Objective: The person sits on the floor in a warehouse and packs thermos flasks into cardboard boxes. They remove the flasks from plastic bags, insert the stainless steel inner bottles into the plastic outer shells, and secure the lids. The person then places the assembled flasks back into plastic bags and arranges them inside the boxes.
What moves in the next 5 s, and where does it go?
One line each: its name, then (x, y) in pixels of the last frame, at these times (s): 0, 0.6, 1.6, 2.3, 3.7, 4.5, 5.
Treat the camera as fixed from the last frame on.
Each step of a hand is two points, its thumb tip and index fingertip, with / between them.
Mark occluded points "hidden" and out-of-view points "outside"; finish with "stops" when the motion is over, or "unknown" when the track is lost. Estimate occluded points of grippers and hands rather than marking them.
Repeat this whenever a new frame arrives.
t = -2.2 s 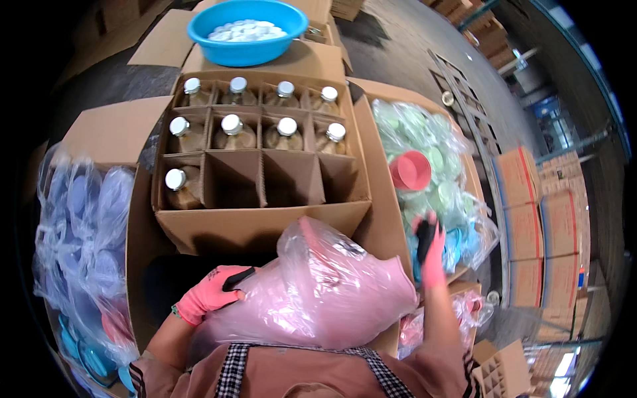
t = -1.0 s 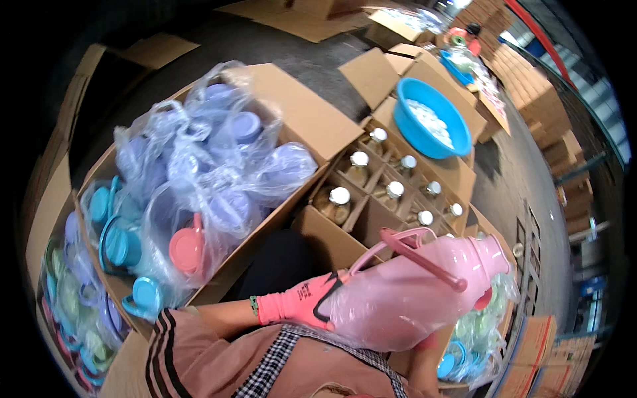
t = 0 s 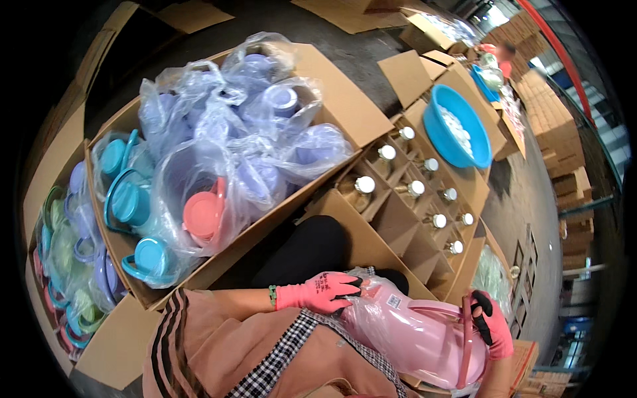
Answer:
pink thermos shell: (423, 336) (418, 353) (352, 257) (367, 272) (369, 265) stops
coral thermos base with dark centre: (364, 303) (379, 313) (375, 221) (399, 247) (430, 175) (348, 142) (341, 147)
silver inner bottle with white cap: (356, 193) (356, 193) (356, 193) (356, 193) hidden (357, 190) (390, 184)
clear plastic bag: (373, 318) (373, 315) (325, 301) (337, 297) stops
left hand: (346, 304)/(364, 292) (346, 312)/(362, 306) (319, 322)/(325, 304) (382, 227)/(384, 220) (412, 208)/(412, 189) (327, 160)/(330, 152) (316, 158)/(326, 149)
right hand: (473, 311)/(472, 291) (431, 349)/(437, 332) (348, 279)/(343, 284) (369, 300)/(371, 294) (415, 202)/(447, 176) (353, 199)/(354, 175) (396, 181)/(405, 160)

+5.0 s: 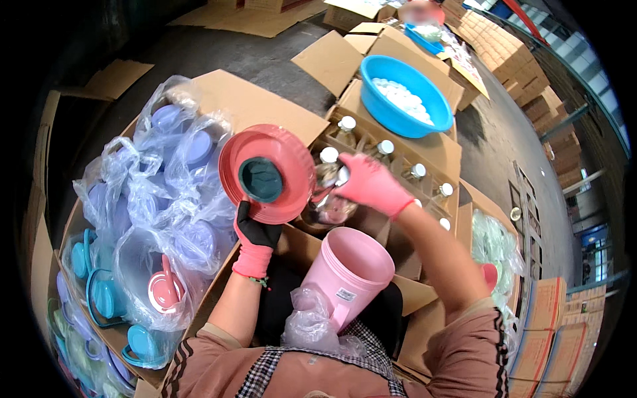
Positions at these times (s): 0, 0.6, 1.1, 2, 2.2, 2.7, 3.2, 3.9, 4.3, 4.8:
pink thermos shell: (343, 279) (343, 279) (343, 279) (343, 279) (343, 279) (343, 308) (350, 309) (361, 306) stops
coral thermos base with dark centre: (266, 175) (240, 191) (294, 222) (387, 207) (370, 243) (375, 263) (376, 263) (358, 249) (366, 252) (362, 246)
silver inner bottle with white cap: (331, 197) (361, 151) (377, 226) (366, 267) (366, 267) hidden hidden hidden hidden hidden
left hand: (243, 198)/(252, 184) (295, 161)/(318, 154) (314, 201)/(329, 197) (354, 190)/(352, 156) (351, 218)/(353, 205) (342, 283)/(360, 239) (337, 290)/(356, 248) (354, 232)/(357, 200) (348, 217)/(348, 223) (345, 199)/(349, 219)
right hand: (338, 190)/(343, 161) (396, 257)/(419, 220) (396, 240)/(413, 211) (459, 205)/(418, 195) (408, 231)/(390, 228) (393, 283)/(402, 251) (380, 306)/(397, 266) (401, 237)/(384, 230) (402, 245)/(388, 235) (405, 235)/(384, 231)

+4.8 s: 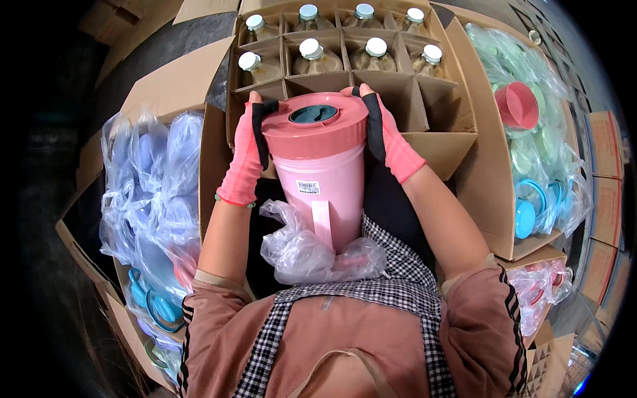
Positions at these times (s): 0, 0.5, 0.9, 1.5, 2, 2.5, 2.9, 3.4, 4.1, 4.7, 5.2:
pink thermos shell: (321, 197) (321, 197) (321, 197) (332, 206) (318, 207) (317, 207) (308, 200) (340, 186) (322, 210) (296, 216) (318, 205)
coral thermos base with dark centre: (316, 123) (316, 129) (317, 134) (322, 136) (313, 139) (312, 140) (304, 137) (337, 128) (351, 159) (346, 154) (341, 145)
left hand: (250, 91)/(285, 105) (252, 102)/(282, 114) (276, 142)/(280, 109) (311, 189)/(292, 137) (288, 188)/(276, 127) (293, 192)/(276, 139) (256, 118)/(279, 116) (295, 122)/(290, 116) (293, 117)/(322, 110) (276, 119)/(313, 114) (277, 121)/(308, 120)
right hand: (364, 84)/(343, 93) (361, 96)/(342, 96) (359, 147)/(362, 105) (377, 109)/(370, 94) (345, 161)/(349, 112) (348, 174)/(352, 132) (341, 160)/(329, 131) (386, 89)/(374, 92) (386, 168)/(361, 145) (342, 136)/(341, 128) (370, 158)/(379, 125)

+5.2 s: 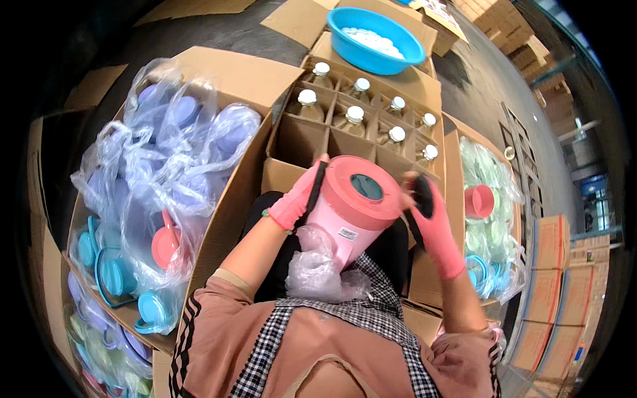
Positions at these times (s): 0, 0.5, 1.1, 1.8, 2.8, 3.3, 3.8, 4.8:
pink thermos shell: (343, 224) (347, 223) (354, 223) (345, 232) (433, 256) stops
coral thermos base with dark centre: (364, 190) (345, 180) (361, 179) (360, 174) (400, 172) stops
clear plastic bag: (318, 272) (318, 272) (333, 285) (231, 102) (413, 159) (353, 122) (352, 172) (328, 115)
left hand: (324, 154)/(345, 164) (307, 199)/(302, 183) (312, 293)/(311, 270) (182, 165)/(185, 161) (263, 156)/(257, 132) (268, 133)/(252, 119) (290, 100)/(305, 99) (307, 148)/(301, 143)
right hand: (400, 198)/(408, 182) (445, 230)/(455, 221) (334, 249)/(326, 254) (332, 267)/(331, 260) (468, 217)/(450, 194) (471, 226)/(465, 206) (369, 294)/(359, 288) (361, 185)/(355, 180)

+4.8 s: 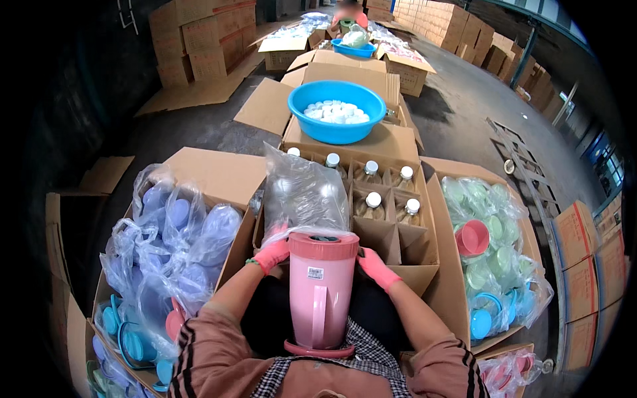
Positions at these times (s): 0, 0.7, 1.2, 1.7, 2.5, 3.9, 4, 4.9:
pink thermos shell: (320, 297) (315, 301) (331, 295) (326, 258) (296, 287) (115, 308) (116, 309) (119, 304)
coral thermos base with dark centre: (323, 243) (315, 259) (349, 264) hidden hidden hidden hidden hidden
silver inner bottle with white cap: hidden hidden hidden (291, 191) (259, 239) (90, 255) (93, 257) hidden
clear plastic bag: (307, 197) (322, 255) (353, 267) (393, 250) (326, 301) (108, 291) stops
left hand: (295, 230)/(291, 226) (289, 327)/(287, 308) (275, 344)/(271, 338) (323, 330)/(297, 273) (280, 349)/(270, 322) (61, 268)/(68, 262) (63, 266)/(72, 265) (77, 303)/(78, 299)
right hand: (352, 255)/(347, 251) (360, 304)/(347, 292) (350, 324)/(347, 320) (407, 259)/(419, 237) (340, 321)/(342, 291) (342, 295)/(338, 276) (341, 295)/(337, 276) (307, 305)/(303, 284)

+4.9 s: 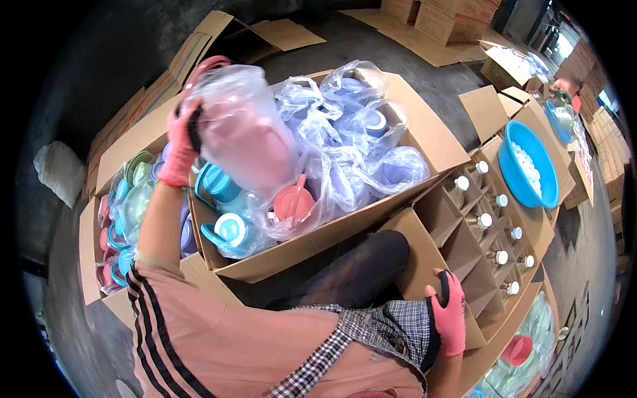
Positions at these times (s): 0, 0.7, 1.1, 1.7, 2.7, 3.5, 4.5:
pink thermos shell: (247, 139) (276, 170) (280, 173) stops
clear plastic bag: (244, 124) (281, 169) (286, 172) stops
coral cup lid: (517, 350) (517, 350) (517, 350) (478, 307) (266, 165) (274, 159) (280, 159)
left hand: (200, 102)/(202, 101) (276, 193)/(284, 179) (330, 204)/(356, 182) (402, 281)/(410, 261) (278, 165)/(267, 136) (273, 170)/(273, 144) (248, 126)/(246, 129)
right hand: (427, 290)/(438, 272) (399, 304)/(409, 290) (494, 327)/(501, 326) (469, 336)/(472, 331) (388, 303)/(398, 284) (382, 306)/(391, 290) (413, 329)/(423, 326)

